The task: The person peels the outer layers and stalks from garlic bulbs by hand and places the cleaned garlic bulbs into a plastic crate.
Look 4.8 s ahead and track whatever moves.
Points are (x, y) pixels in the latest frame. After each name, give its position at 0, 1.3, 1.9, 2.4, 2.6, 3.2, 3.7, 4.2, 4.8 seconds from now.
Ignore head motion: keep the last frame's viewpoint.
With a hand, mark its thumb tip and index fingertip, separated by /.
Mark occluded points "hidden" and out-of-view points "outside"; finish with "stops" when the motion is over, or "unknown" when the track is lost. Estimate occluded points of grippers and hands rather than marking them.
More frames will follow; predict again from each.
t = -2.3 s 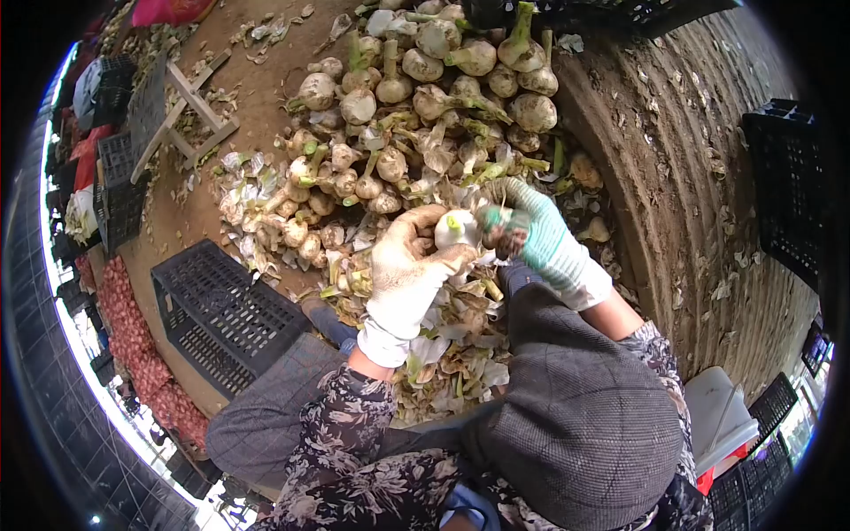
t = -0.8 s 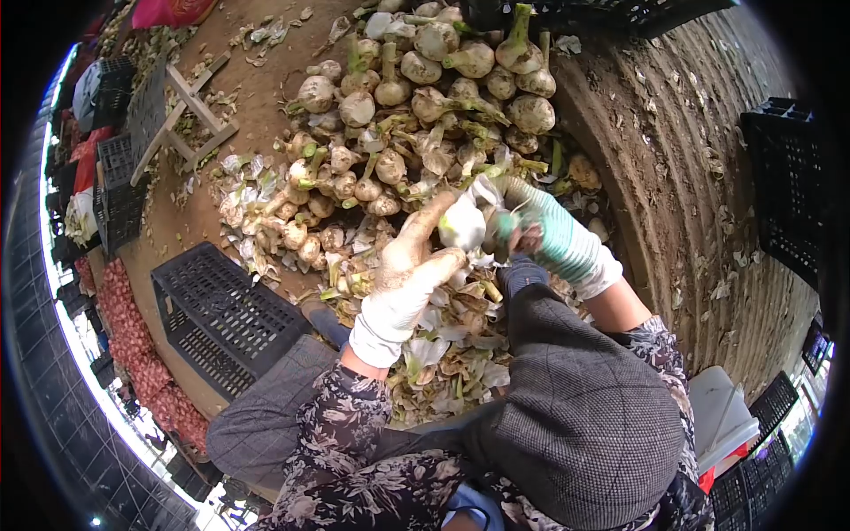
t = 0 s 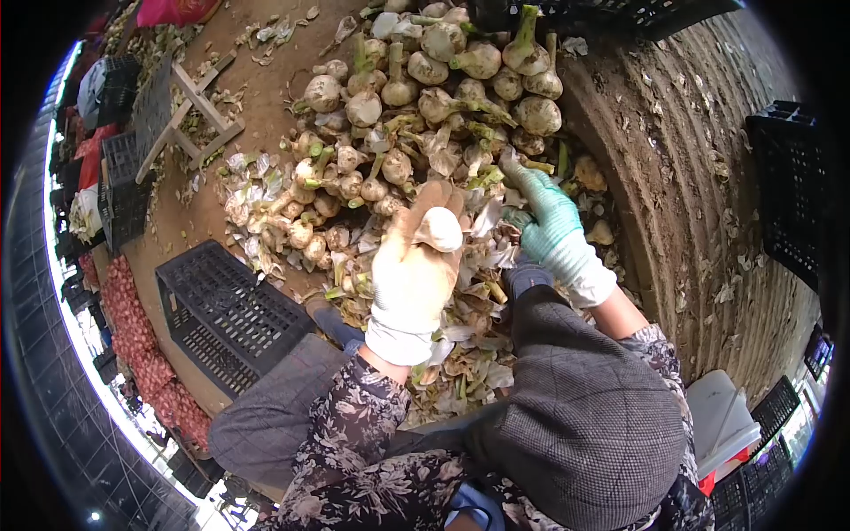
white garlic bulb with short stalk: (441, 230) (157, 347) hidden hidden hidden hidden hidden hidden hidden
large garlic bulb with green stalk: hidden hidden (490, 245) (481, 319) outside outside outside (322, 525) (331, 499)
left hand: (399, 208)/(436, 185) (143, 322)/(137, 319) (444, 217)/(502, 229) (539, 374)/(408, 257) outside outside outside outside/(308, 487) outside/(321, 463)
right hand: (505, 201)/(508, 167) (567, 195)/(568, 179) (535, 194)/(509, 180) (559, 296)/(525, 230) outside/(486, 422) outside outside outside/(317, 530) (355, 514)/(340, 473)

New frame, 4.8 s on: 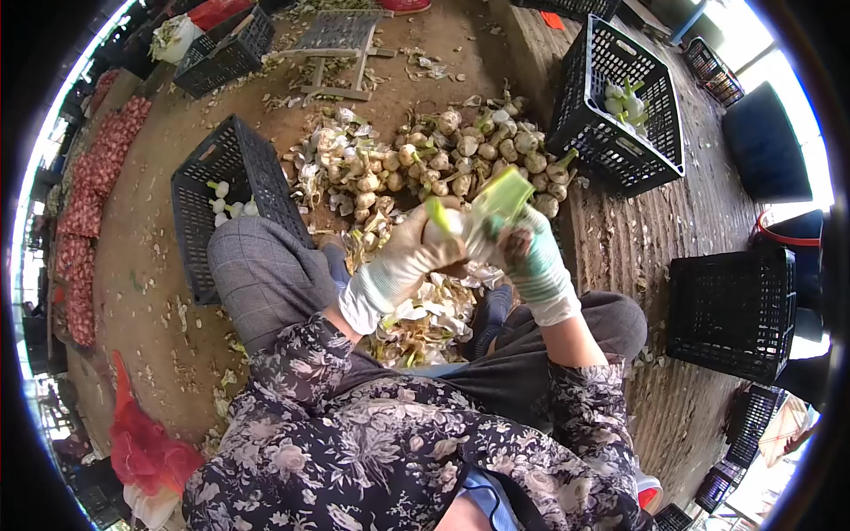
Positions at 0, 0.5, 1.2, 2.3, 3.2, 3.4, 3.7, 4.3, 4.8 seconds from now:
large garlic bulb with green stalk: (449, 232) (433, 249) (434, 245) (429, 235) (437, 201) (444, 215) (433, 210) (437, 215) (649, 113)
left hand: (449, 242)/(463, 206) (443, 271)/(432, 212) (443, 261)/(433, 215) (394, 221)/(407, 201) (408, 180)/(424, 183) (415, 191)/(427, 195) (407, 189)/(418, 190) (409, 197)/(428, 200) (418, 202)/(438, 207)
right hand: (505, 209)/(491, 202) (484, 226)/(476, 216) (471, 247)/(465, 241) (479, 226)/(473, 213) (463, 236)/(480, 197) (492, 204)/(496, 190) (474, 219)/(478, 202) (467, 251)/(476, 195) (661, 177)/(649, 166)

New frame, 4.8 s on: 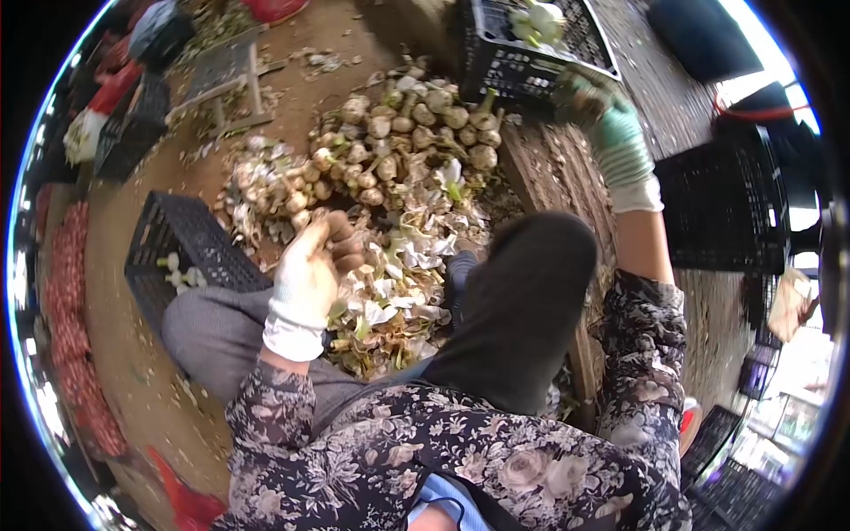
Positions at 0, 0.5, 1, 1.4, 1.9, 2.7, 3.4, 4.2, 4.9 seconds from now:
small garlic bulb with green stalk: hidden hidden (429, 167) (291, 253) (324, 263) (327, 266) (326, 271) (320, 274) (340, 269)
left hand: (316, 220)/(340, 216) (326, 227)/(343, 225) (333, 197)/(388, 196) (305, 264)/(287, 233) (352, 283)/(306, 249) (344, 283)/(313, 248) (316, 270)/(328, 248) (320, 288)/(318, 246) (339, 282)/(332, 246)
right hand: (585, 88)/(568, 79) (520, 255)/(515, 234) (464, 126)/(432, 117) (327, 229)/(326, 210) (334, 248)/(333, 239) (351, 247)/(343, 244) (350, 261)/(342, 241) (387, 246)/(371, 223) (362, 246)/(355, 246)

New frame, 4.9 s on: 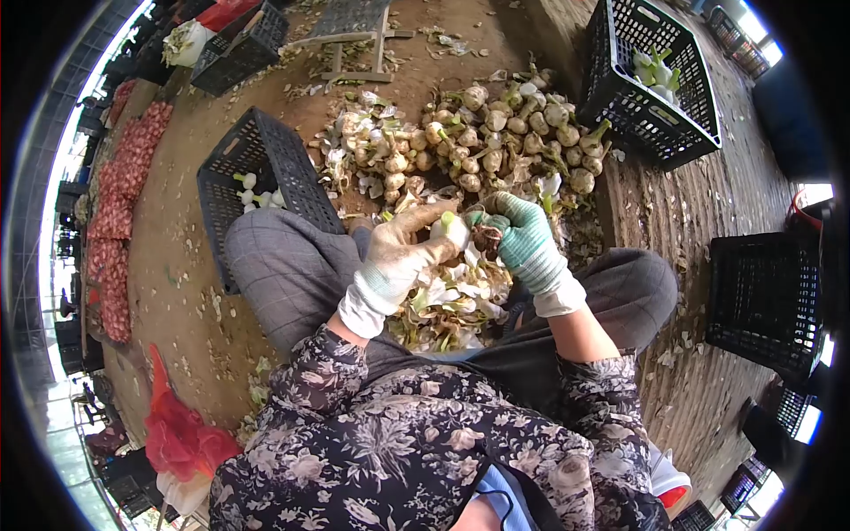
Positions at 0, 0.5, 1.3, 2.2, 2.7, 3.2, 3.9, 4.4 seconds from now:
small garlic bulb with green stalk: (450, 232) (445, 223) (423, 220) (512, 208) (487, 210) (402, 176) (244, 178) hidden
heap of garlic peels: (454, 299) (454, 299) (454, 299) (454, 299) (454, 299) (454, 299) (454, 299) (412, 258)
left hand: (447, 244)/(450, 208) (441, 234)/(441, 200) (403, 197)/(421, 171) (264, 377)/(289, 370) (298, 427)/(327, 416) (307, 417)/(325, 409) (304, 329)/(315, 329) (359, 288)/(352, 278)
right hand: (477, 218)/(471, 216) (467, 219)/(468, 219) (459, 221)/(465, 181) (519, 203)/(508, 196) (496, 207)/(488, 208) (406, 170)/(404, 173) (266, 144)/(268, 132) (437, 221)/(441, 196)

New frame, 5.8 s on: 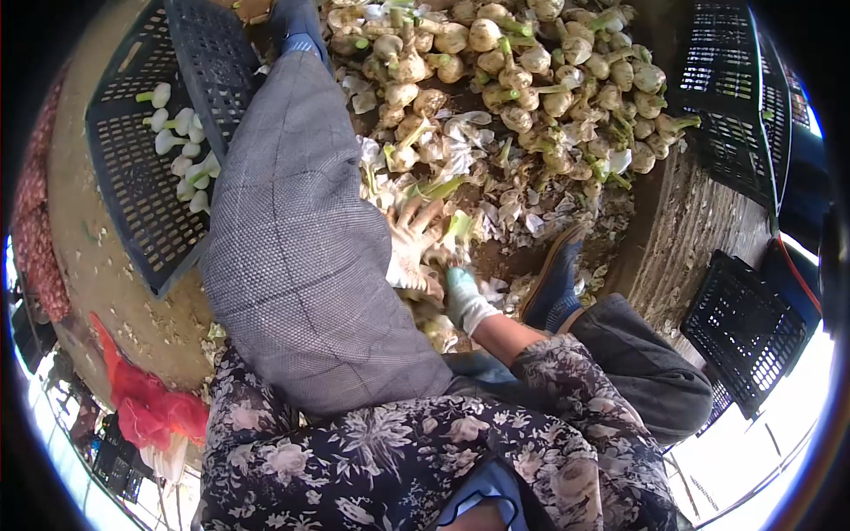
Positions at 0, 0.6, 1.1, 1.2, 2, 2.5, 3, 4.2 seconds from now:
small garlic bulb with pale stalk: (401, 157) (401, 157) (413, 189) (415, 226) (508, 428) (538, 407) (552, 436) (534, 415)
heap of garlic peels: (428, 265) (233, 371) stops
left hand: (427, 284)/(438, 228) (311, 380)/(288, 363) (302, 370)/(291, 358) (300, 365)/(290, 353) (481, 485)/(489, 390) (545, 434)/(548, 406) (559, 458)/(569, 447) (535, 434)/(564, 384)
right hand: (436, 286)/(440, 274) (446, 199)/(445, 188) (419, 204)/(426, 183) (418, 238)/(426, 222) (535, 423)/(538, 396) (604, 402)/(590, 362) (585, 428)/(580, 412) (584, 327)/(596, 293)

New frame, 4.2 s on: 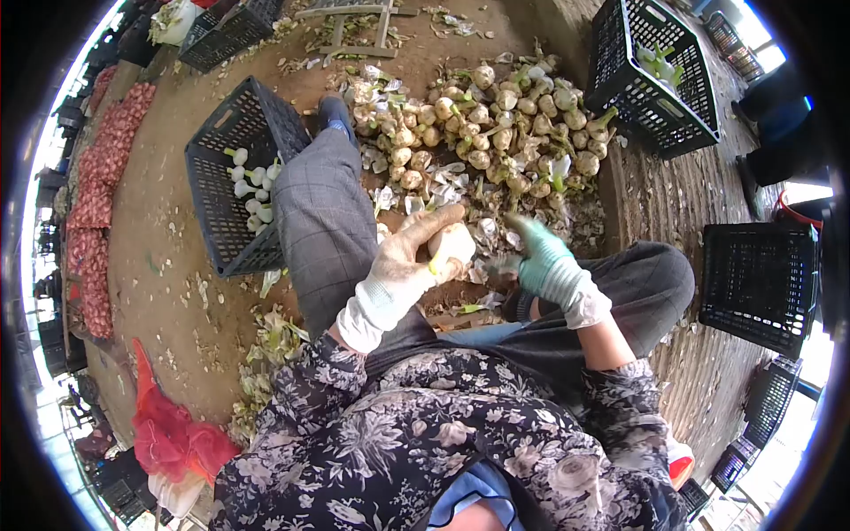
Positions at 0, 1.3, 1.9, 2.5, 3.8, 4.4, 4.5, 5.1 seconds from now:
small garlic bulb with pale stalk: (453, 247) (448, 238) (427, 250) (371, 261) hidden hidden hidden hidden
brownish unpeeled garlic bulb: hidden hidden hidden hidden (386, 135) (386, 135) (381, 136) (370, 114)
left hand: (459, 264)/(460, 212) (432, 215)/(433, 178) (411, 233)/(415, 172) (333, 209)/(370, 205) (293, 82)/(300, 78) (273, 96)/(280, 90) (268, 97)/(274, 93) (331, 86)/(347, 88)
right hand: (510, 231)/(514, 210) (479, 228)/(485, 221) (514, 235)/(508, 213) (470, 263)/(459, 223) (401, 167)/(392, 142) (381, 165)/(378, 151) (382, 162)/(381, 145) (389, 79)/(386, 75)

